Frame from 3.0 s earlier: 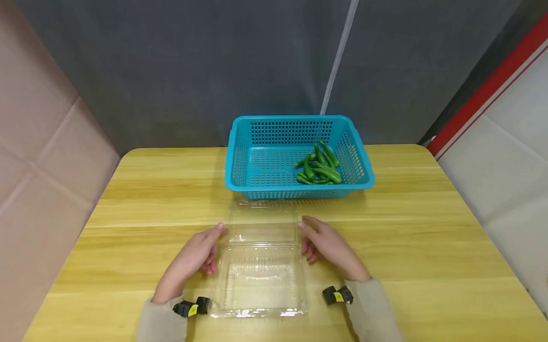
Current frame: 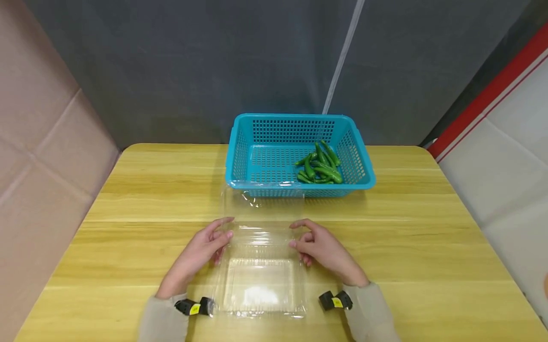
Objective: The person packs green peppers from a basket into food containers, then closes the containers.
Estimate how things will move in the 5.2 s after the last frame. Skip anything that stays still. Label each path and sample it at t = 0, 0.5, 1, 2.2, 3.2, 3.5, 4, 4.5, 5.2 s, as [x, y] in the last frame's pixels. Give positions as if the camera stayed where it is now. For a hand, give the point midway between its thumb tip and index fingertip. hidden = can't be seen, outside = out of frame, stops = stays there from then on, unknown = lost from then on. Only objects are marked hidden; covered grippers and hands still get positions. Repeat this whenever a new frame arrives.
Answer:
clear plastic clamshell container: [261, 248] [262, 238] [262, 235] [262, 222] stops
left hand: [231, 228] [231, 231] [229, 226] [228, 211] [231, 206] stops
right hand: [290, 238] [292, 228] [292, 223] [295, 214] stops

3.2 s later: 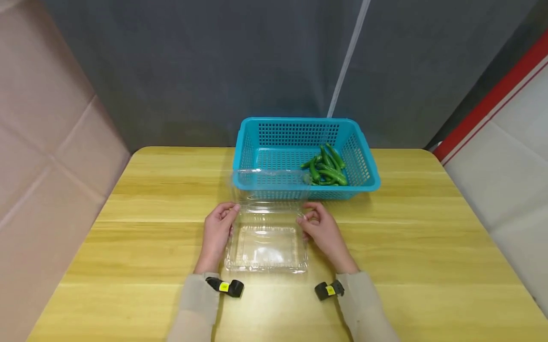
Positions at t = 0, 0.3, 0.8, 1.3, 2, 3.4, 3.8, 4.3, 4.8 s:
right hand: [300, 214] [300, 215] [299, 214] [299, 214] [298, 214] [331, 171] [329, 165] [332, 164] [334, 165]

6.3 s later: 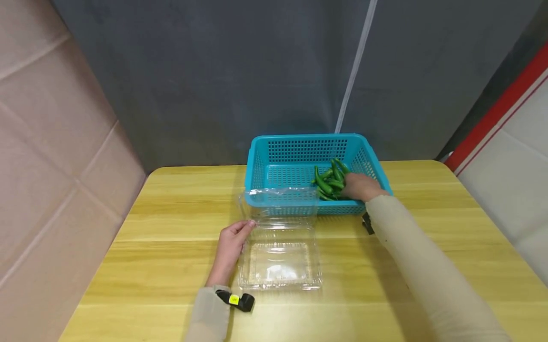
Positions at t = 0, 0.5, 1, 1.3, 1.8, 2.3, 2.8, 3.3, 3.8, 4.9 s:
long curved green pepper: hidden [336, 182] [340, 175] [340, 167] [337, 158] [334, 152] [325, 157] [310, 191] [289, 220] [280, 226]
right hand: [346, 194] [348, 190] [347, 179] [346, 170] [343, 162] [340, 158] [329, 164] [316, 200] [293, 226] [287, 227]

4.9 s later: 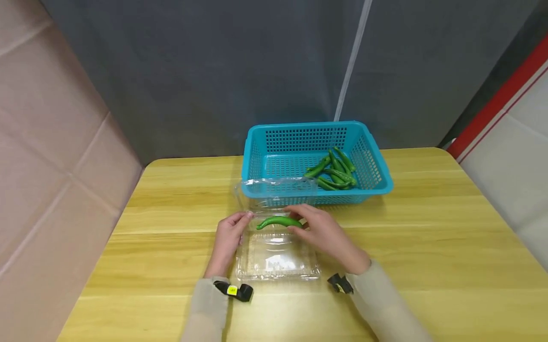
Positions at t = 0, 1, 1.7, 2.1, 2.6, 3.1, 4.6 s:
long curved green pepper: [279, 220] [273, 231] [273, 237] [274, 236] [274, 239] [274, 240] [277, 235]
right hand: [286, 221] [280, 235] [281, 238] [281, 237] [284, 238] [284, 242] [277, 230]

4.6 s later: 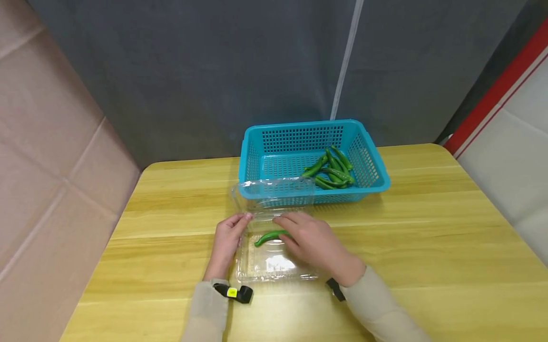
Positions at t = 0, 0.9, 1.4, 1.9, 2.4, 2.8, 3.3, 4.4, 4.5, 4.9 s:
right hand: [275, 231] [305, 200] [326, 188] [334, 184] [338, 179] [337, 176] [338, 174] [338, 186] [341, 187] [340, 183]

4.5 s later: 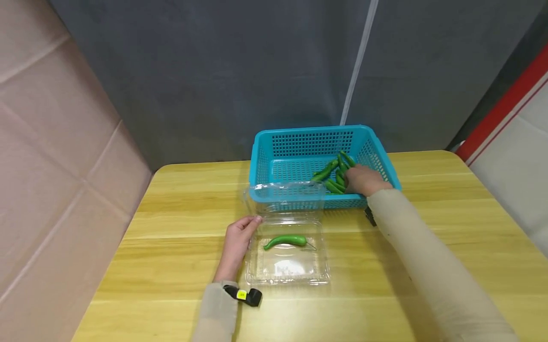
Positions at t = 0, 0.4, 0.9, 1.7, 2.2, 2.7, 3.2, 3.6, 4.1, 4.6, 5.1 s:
pair of green peppers: [340, 180] [340, 179] [341, 175] [341, 169] [347, 157] [350, 155] [349, 161] [346, 166] [346, 170] [346, 171] [335, 188]
right hand: [351, 192] [350, 187] [357, 183] [360, 175] [365, 164] [365, 165] [362, 173] [359, 180] [357, 184] [358, 186] [352, 200]

